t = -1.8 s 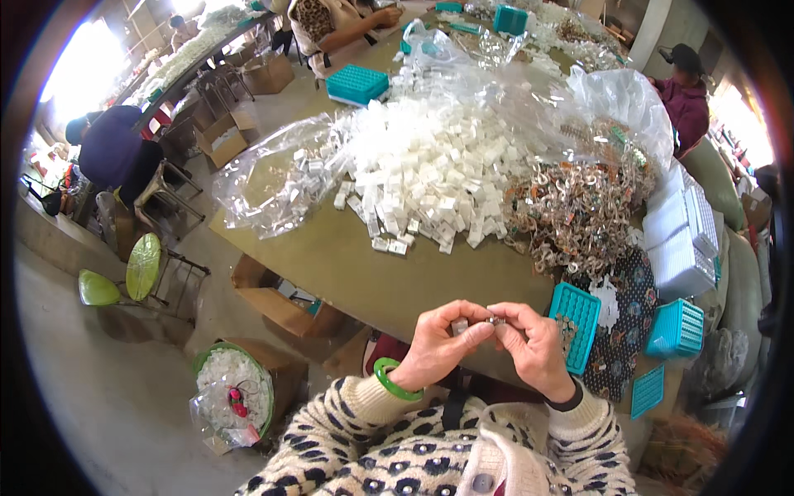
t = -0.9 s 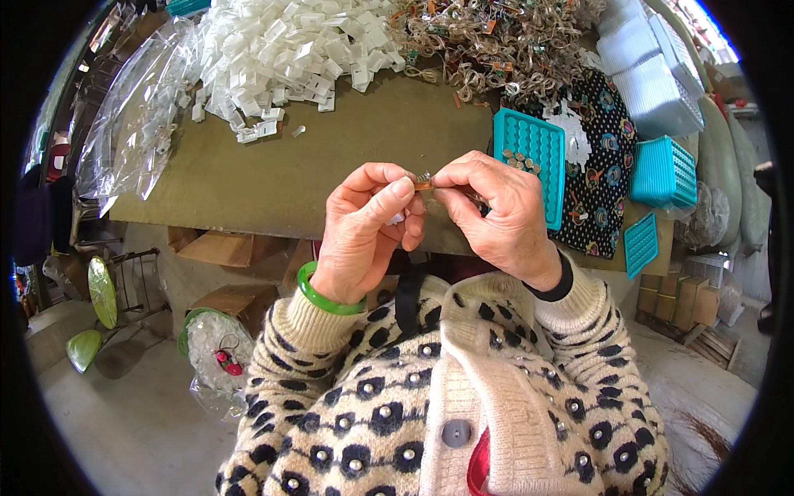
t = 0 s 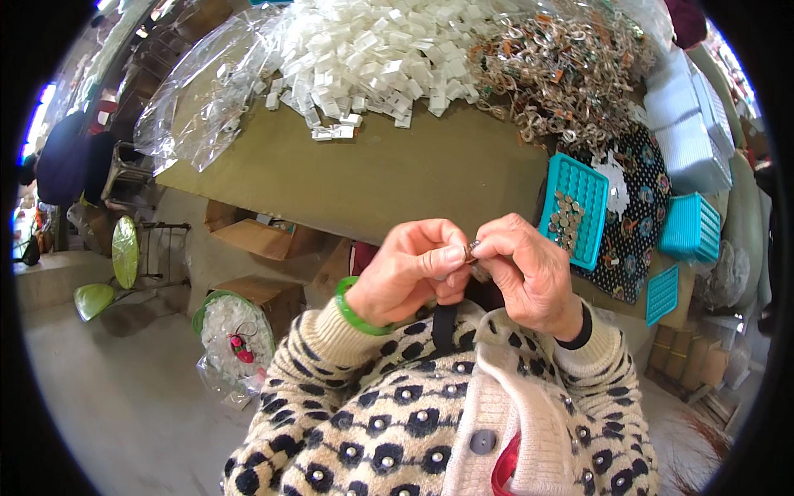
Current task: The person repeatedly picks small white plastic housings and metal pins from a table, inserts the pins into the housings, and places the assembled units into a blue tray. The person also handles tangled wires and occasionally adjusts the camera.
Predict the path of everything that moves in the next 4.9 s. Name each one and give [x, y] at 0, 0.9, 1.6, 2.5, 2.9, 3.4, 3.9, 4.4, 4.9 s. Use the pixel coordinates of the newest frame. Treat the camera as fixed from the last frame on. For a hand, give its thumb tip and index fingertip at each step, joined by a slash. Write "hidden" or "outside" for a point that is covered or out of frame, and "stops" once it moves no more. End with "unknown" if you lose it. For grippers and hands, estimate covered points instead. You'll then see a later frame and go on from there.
white hinged plastic housing: hidden [476, 208] [497, 204] [498, 194] [494, 194] [484, 199] [491, 216] [478, 204] [493, 226]
small white plastic housing: hidden [443, 215] [466, 221] [469, 217] [462, 217] [472, 238] [455, 230] [467, 242] [465, 237]
small circuit module with coiled wire: [471, 250] [511, 188] [512, 220] [508, 216] [503, 213] [496, 211] [493, 214] [490, 217] [496, 233]
left hand: [454, 245]/[459, 247] [473, 221]/[471, 195] [486, 231]/[492, 195] [498, 222]/[493, 199] [497, 216]/[488, 196] [483, 213]/[480, 201] [489, 221]/[484, 211] [477, 214]/[477, 189] [493, 237]/[494, 225]
right hand: [482, 253]/[486, 244] [525, 191]/[515, 188] [523, 227]/[525, 221] [516, 238]/[517, 227] [522, 232]/[525, 231] [510, 253]/[520, 252] [507, 232]/[517, 227] [503, 231]/[504, 233] [502, 243]/[505, 232]

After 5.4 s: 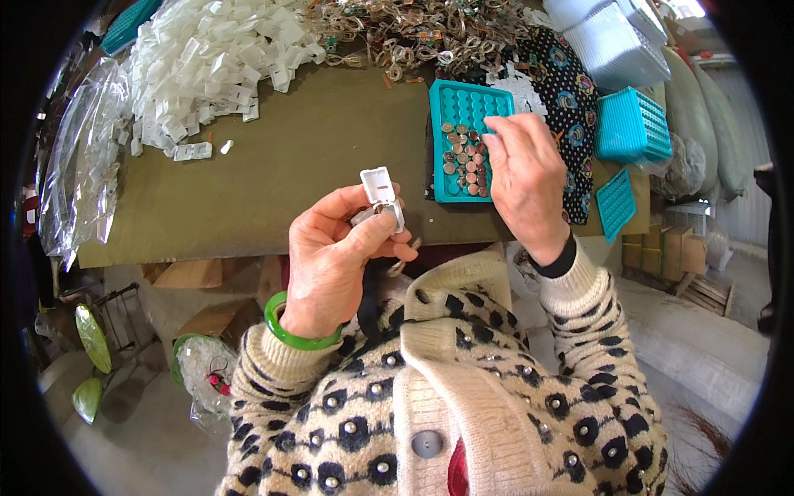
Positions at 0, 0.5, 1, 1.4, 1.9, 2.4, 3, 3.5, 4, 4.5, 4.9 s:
white hinged plastic housing: [382, 200] [393, 188] [409, 166] [414, 162] [427, 169] [422, 162] [419, 153] [421, 161] [428, 173] [425, 174] [436, 190]
small white plastic housing: [361, 218] [372, 200] [384, 189] [374, 198] [386, 207] [391, 202] [389, 211] [376, 200] [380, 206] [385, 205] [388, 211]
small circuit module with coiled wire: [390, 216] [390, 200] [413, 182] [416, 180] [428, 187] [425, 180] [422, 171] [424, 181] [427, 195] [427, 197] [433, 201]
silver button battery: hidden hidden [470, 139] [460, 152] [434, 171] [428, 169] [422, 167] [425, 177] hidden hidden hidden
silver button battery: hidden hidden hidden hidden hidden hidden [458, 130] [437, 172] [431, 194] [430, 200] [436, 204]
left hand: [384, 216]/[391, 190] [399, 197]/[404, 176] [412, 191]/[411, 156] [414, 194]/[408, 159] [427, 203]/[420, 170] [423, 193]/[419, 179] [401, 174]/[413, 150] [404, 190]/[412, 157] [411, 202]/[414, 171] [411, 201]/[412, 173] [414, 208]/[417, 181]
right hand: [489, 137]/[492, 127] [494, 141]/[497, 136] [481, 146]/[481, 139] [467, 158]/[472, 150] [449, 196]/[443, 171] [440, 212]/[432, 180] [471, 136]/[461, 121] [445, 170]/[447, 158] [437, 195]/[447, 182] [433, 172]/[423, 131] [449, 172]/[448, 158]

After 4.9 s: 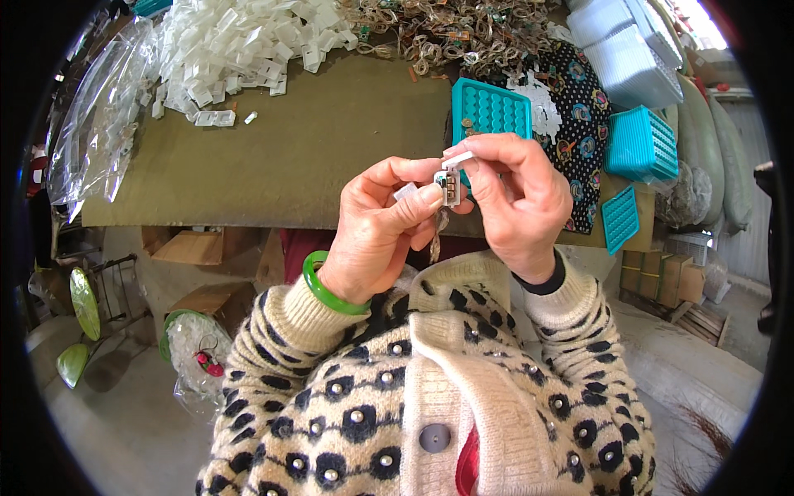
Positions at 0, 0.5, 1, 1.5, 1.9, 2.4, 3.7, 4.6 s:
white hinged plastic housing: [453, 177] [442, 193] [448, 184] [444, 192] [453, 198] [453, 199] [453, 208] [403, 209]
small white plastic housing: [404, 192] [406, 191] [407, 191] [414, 189] [420, 195] [415, 197] [408, 203] [384, 192]
small circuit module with coiled wire: [449, 187] [453, 208] [456, 230] [464, 235] [468, 243] [456, 253] hidden [431, 225]
small white plastic tab: [557, 188] [557, 188] [557, 188] [557, 188] [527, 191] [473, 197] [462, 202] hidden
left hand: [430, 192]/[436, 167] [418, 185]/[428, 171] [430, 192]/[430, 164] [418, 196]/[432, 167] [429, 198]/[443, 175] [433, 194]/[446, 175] [441, 200]/[444, 190] [414, 185]/[418, 175]
right hand: [467, 161]/[468, 148] [429, 199]/[430, 164] [529, 178]/[524, 157] [566, 194]/[569, 187] [564, 190]/[566, 188] [492, 201]/[489, 196] [479, 203]/[478, 199] outside

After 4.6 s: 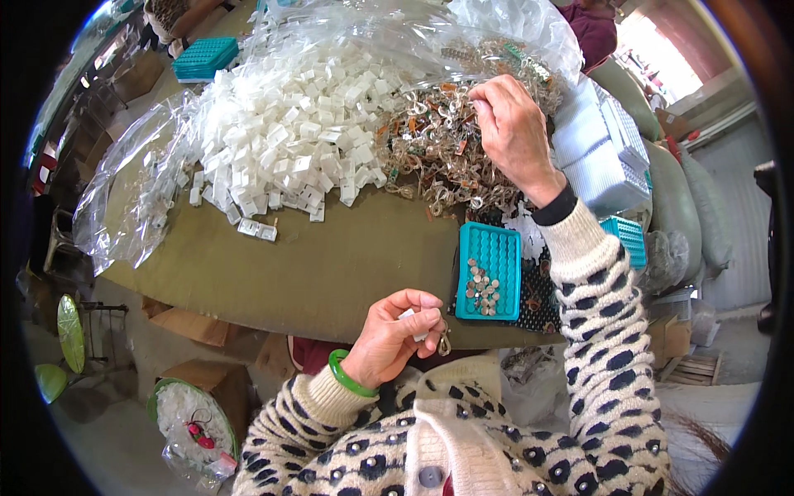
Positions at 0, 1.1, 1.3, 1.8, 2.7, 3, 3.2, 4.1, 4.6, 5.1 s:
small white plastic housing: [407, 316] [408, 316] [410, 315] [407, 319] [402, 315] [402, 314] [382, 299] [399, 294] [397, 292] [390, 293]
small circuit module with coiled wire: hidden hidden hidden [463, 125] [469, 164] [447, 196] [452, 210] [447, 253] [439, 269] [437, 292]
tangled bunch of wired modules: hidden hidden hidden hidden hidden [420, 193] [419, 216] [426, 233] [419, 241] [420, 244]
left hand: [431, 312]/[434, 304] [430, 310]/[442, 300] [432, 311]/[446, 302] [432, 317]/[443, 298] [426, 307]/[433, 300] [426, 304]/[434, 298] [409, 285]/[415, 277] [417, 266]/[422, 261] [418, 269]/[423, 267] [418, 274]/[419, 276]
right hand: [477, 104]/[477, 100] [469, 97]/[476, 99] [445, 108]/[450, 101] [459, 107]/[466, 106] [471, 142]/[474, 147] [455, 184]/[460, 188] [460, 187]/[464, 197] [453, 245]/[449, 239] [461, 256]/[446, 260] [449, 278]/[444, 268]

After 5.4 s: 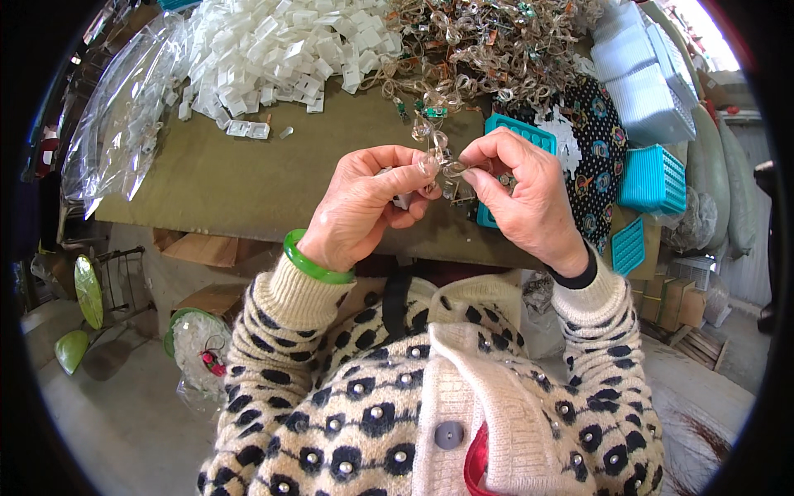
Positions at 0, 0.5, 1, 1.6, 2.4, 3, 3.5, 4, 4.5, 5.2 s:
small white plastic housing: [399, 198] [380, 174] [397, 174] [391, 172] [393, 180] [390, 182] [383, 171] [400, 179] [406, 185] [396, 157]
small circuit module with coiled wire: [453, 174] [452, 167] [444, 138] [434, 143] [441, 143] [435, 150] [437, 156] [429, 153] [433, 161] [502, 162]
tangled bunch of wired modules: [429, 124] [425, 118] [416, 108] [414, 107] [417, 114] [413, 112] [412, 113] [411, 113] [411, 118] [417, 123]
left hand: [429, 164]/[430, 170] [423, 165]/[428, 160] [411, 136]/[418, 139] [407, 133]/[414, 135] [411, 143]/[419, 145] [414, 146]/[418, 145] [415, 145]/[418, 144] [411, 144]/[421, 138] [413, 149]/[424, 140] [464, 153]/[449, 150]
right hand: [470, 171]/[471, 161] [477, 174]/[472, 160] [463, 130]/[448, 115] [463, 138]/[453, 133] [468, 149]/[462, 137] [448, 150]/[446, 153] [447, 160]/[444, 150] [441, 164]/[442, 152] [439, 175]/[445, 169] [543, 106]/[510, 89]

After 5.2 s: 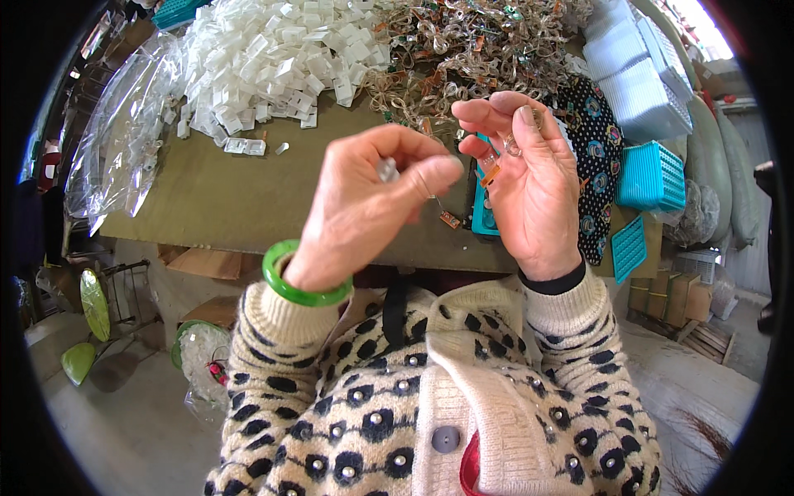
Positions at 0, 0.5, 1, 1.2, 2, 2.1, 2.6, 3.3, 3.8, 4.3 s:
small white plastic housing: [387, 170] [399, 212] [421, 235] [421, 240] [416, 266] [403, 272] [261, 149] [323, 188] [361, 219] [369, 222]
white hinged plastic housing: [244, 146] [244, 146] [244, 146] [244, 146] [244, 146] [244, 146] [293, 160] [392, 191] [397, 190] [413, 193]
small circuit module with coiled wire: [491, 170] [468, 191] [446, 200] [448, 205] [439, 232] [432, 227] [427, 228] [434, 210] [453, 203] [444, 207]
left hand: [452, 164]/[439, 160] [446, 197]/[449, 197] [417, 186]/[438, 206] [418, 188]/[436, 211] [417, 211]/[422, 237] [415, 222]/[419, 245] [256, 158]/[256, 141] [373, 192]/[366, 154] [405, 213]/[406, 174] [410, 221]/[408, 184]
right hand: [529, 111]/[496, 96] [495, 176]/[491, 146] [472, 221]/[476, 214] [464, 216]/[468, 210] [457, 227]/[455, 221] [449, 233]/[446, 230] [434, 237]/[437, 227] [437, 222]/[439, 214] [457, 215]/[460, 205] [455, 214]/[459, 206]

